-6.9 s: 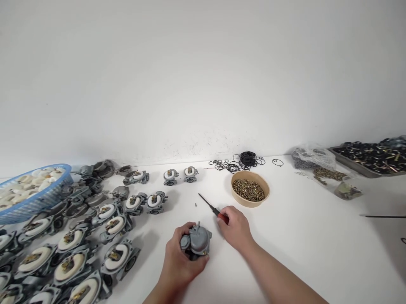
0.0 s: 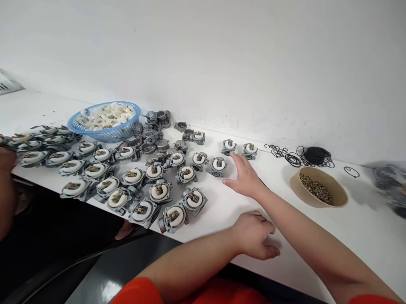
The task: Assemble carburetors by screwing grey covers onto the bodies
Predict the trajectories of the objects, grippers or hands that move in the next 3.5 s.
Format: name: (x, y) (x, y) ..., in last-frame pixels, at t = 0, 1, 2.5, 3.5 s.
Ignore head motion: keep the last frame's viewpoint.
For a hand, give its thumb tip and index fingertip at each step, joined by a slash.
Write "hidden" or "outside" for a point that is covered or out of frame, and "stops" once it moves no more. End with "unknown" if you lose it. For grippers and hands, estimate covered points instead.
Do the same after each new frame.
carburetor body with white float: (218, 166) (229, 171) (259, 207) (258, 209)
left hand: (278, 255)/(272, 238) (272, 226)/(263, 223) (267, 223)/(256, 191) (257, 231)/(248, 184)
right hand: (225, 179)/(229, 153) (225, 178)/(233, 160) (267, 226)/(264, 212) (258, 222)/(261, 198)

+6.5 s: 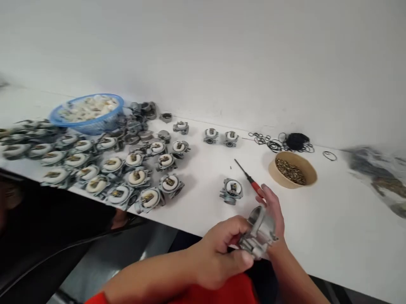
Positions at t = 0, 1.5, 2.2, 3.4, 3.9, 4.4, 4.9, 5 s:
grey metal carburetor cover: (259, 231) (242, 187) (239, 192) (236, 190) (235, 189) (233, 189) stops
left hand: (258, 260)/(256, 248) (239, 210)/(231, 172) (238, 213)/(228, 170) (237, 207)/(228, 174) (237, 203)/(226, 172) (239, 201)/(226, 175) (236, 201)/(226, 173) (235, 201)/(225, 172)

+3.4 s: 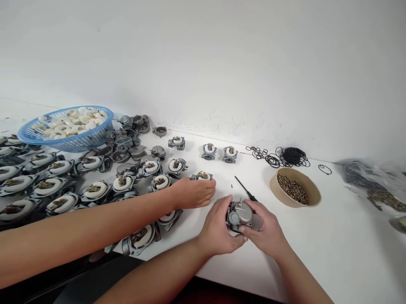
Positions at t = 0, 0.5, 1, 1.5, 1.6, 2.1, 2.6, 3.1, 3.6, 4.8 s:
carburetor body with white float: (235, 220) (237, 220) (238, 219) (238, 219) (238, 220) (242, 217) (246, 216) (247, 218) (243, 218) (241, 219)
left hand: (245, 238)/(233, 197) (244, 233)/(230, 195) (246, 230)/(231, 198) (244, 230)/(230, 196) (242, 230)/(229, 195) (242, 224)/(228, 195) (247, 223)/(229, 194) (246, 227)/(229, 193) (244, 229)/(227, 194) (243, 232)/(237, 200)
right hand: (242, 224)/(244, 202) (250, 226)/(243, 202) (254, 231)/(246, 201) (254, 230)/(246, 202) (254, 229)/(246, 202) (248, 228)/(244, 201) (248, 234)/(244, 202) (248, 231)/(246, 205) (247, 228)/(246, 206) (249, 223)/(248, 207)

